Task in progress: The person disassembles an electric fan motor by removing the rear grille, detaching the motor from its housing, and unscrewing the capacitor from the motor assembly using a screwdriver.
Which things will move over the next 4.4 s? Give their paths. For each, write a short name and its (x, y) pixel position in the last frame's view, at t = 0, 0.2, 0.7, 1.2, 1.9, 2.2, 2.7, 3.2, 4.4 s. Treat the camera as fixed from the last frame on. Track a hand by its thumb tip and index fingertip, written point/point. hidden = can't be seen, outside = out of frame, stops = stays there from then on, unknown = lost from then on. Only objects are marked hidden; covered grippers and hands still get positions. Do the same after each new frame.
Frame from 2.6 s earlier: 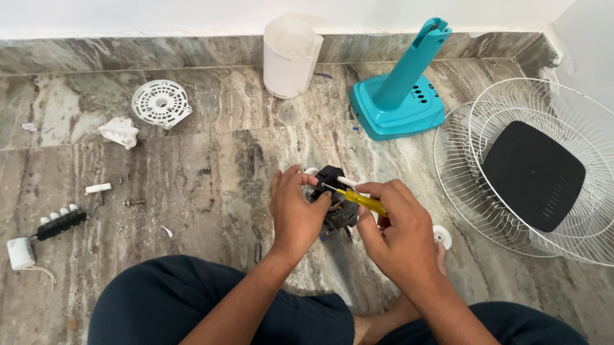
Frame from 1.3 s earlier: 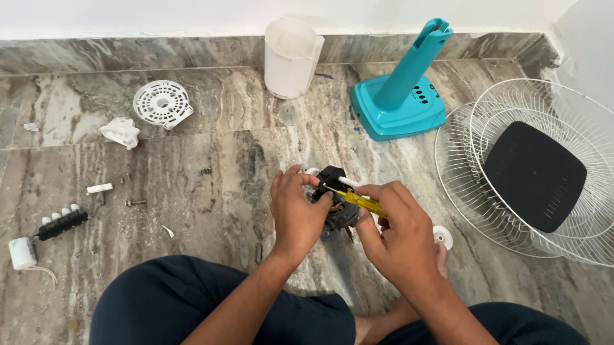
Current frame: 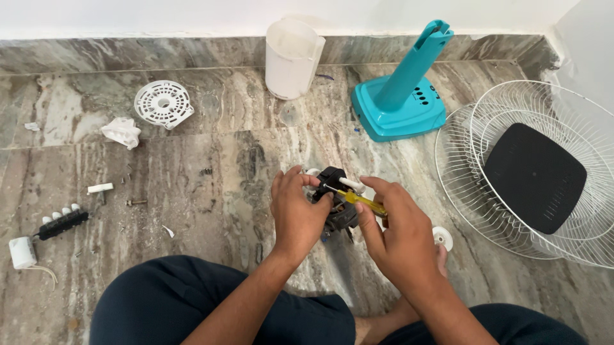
right hand: (357, 207)/(363, 179) (356, 210)/(359, 183) (361, 208)/(360, 185) (359, 203)/(361, 185) (360, 203)/(362, 185) (361, 203)/(362, 185) (360, 205)/(357, 190) stops

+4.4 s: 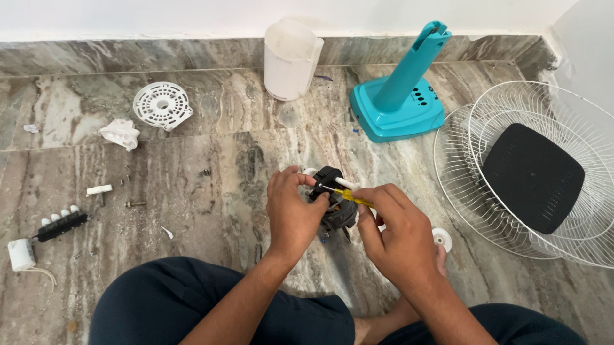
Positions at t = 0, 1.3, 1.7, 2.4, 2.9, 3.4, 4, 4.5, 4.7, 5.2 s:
yellow-handled screwdriver: (352, 196) (352, 197) (351, 201) (353, 202) (351, 201) (361, 193) (363, 191) (384, 178) (380, 175) (363, 174)
right hand: (361, 209)/(356, 195) (359, 206)/(357, 193) (351, 206)/(355, 186) (351, 210)/(359, 184) (358, 205)/(359, 183) (369, 199)/(367, 187) (375, 195)/(372, 189) (397, 174)/(396, 167) (394, 170)/(394, 163) (376, 167)/(372, 163)

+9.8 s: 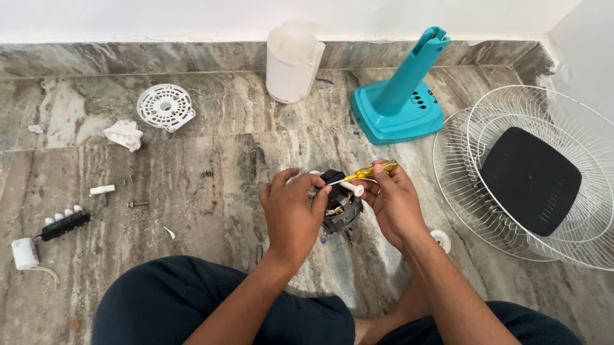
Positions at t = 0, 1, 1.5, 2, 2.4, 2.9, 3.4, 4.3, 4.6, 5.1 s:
yellow-handled screwdriver: (364, 173) (375, 194) (371, 200) (386, 172) (285, 155) (250, 131) (220, 140) (351, 160) (407, 209) (378, 200)
fan motor with black gearbox: (340, 206) (353, 236) (348, 239) (348, 228) (348, 228) (348, 228) (348, 228) (348, 228) (348, 228) (351, 232)
small metal screw: (325, 186) hidden hidden hidden (265, 154) (228, 134) hidden hidden hidden hidden
left hand: (327, 190)/(321, 186) (345, 206)/(336, 201) (328, 194)/(323, 193) (294, 161)/(292, 163) (259, 145)/(262, 146) (218, 143)/(223, 138) (132, 156)/(124, 147) (222, 134)/(228, 132) (321, 190)/(316, 181) (349, 268)/(344, 200)
right hand: (380, 164)/(373, 162) (385, 178)/(370, 185) (376, 184)/(363, 192) (374, 173)/(368, 179) (265, 159)/(264, 153) (234, 135)/(234, 137) (211, 151)/(217, 152) (333, 169)/(328, 165) (389, 217)/(394, 202) (362, 208)/(365, 203)

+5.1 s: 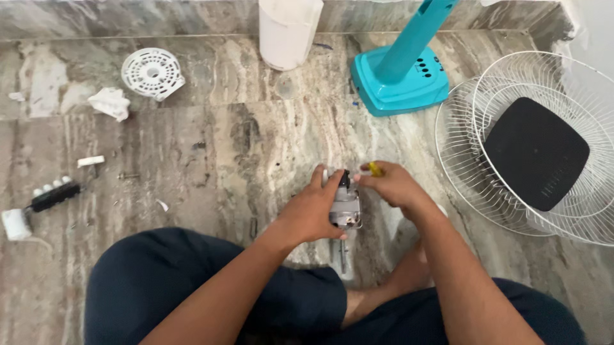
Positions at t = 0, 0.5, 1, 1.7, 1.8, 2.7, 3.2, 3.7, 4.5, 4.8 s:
yellow-handled screwdriver: (375, 171) (372, 171) (393, 156) (406, 146) (406, 145) (396, 144) (397, 133) (389, 132) (380, 138) (375, 142)
fan motor with black gearbox: (344, 203) (337, 194) (345, 180) (359, 164) (359, 165) (337, 155) (322, 148) (328, 150) (319, 145) (321, 146)
left hand: (342, 240)/(339, 170) (321, 224)/(334, 161) (319, 200)/(342, 157) (349, 190)/(352, 136) (348, 192)/(355, 143) (347, 188)/(336, 132) (332, 172)/(332, 126) (333, 168)/(335, 133) (318, 173)/(331, 133) (319, 172)/(333, 135)
right hand: (357, 179)/(362, 174) (352, 177)/(352, 174) (369, 155)/(365, 153) (383, 140)/(369, 143) (383, 140)/(369, 143) (396, 113)/(378, 112) (375, 128)/(386, 126) (372, 135)/(401, 106) (363, 144)/(384, 114) (356, 150)/(380, 122)

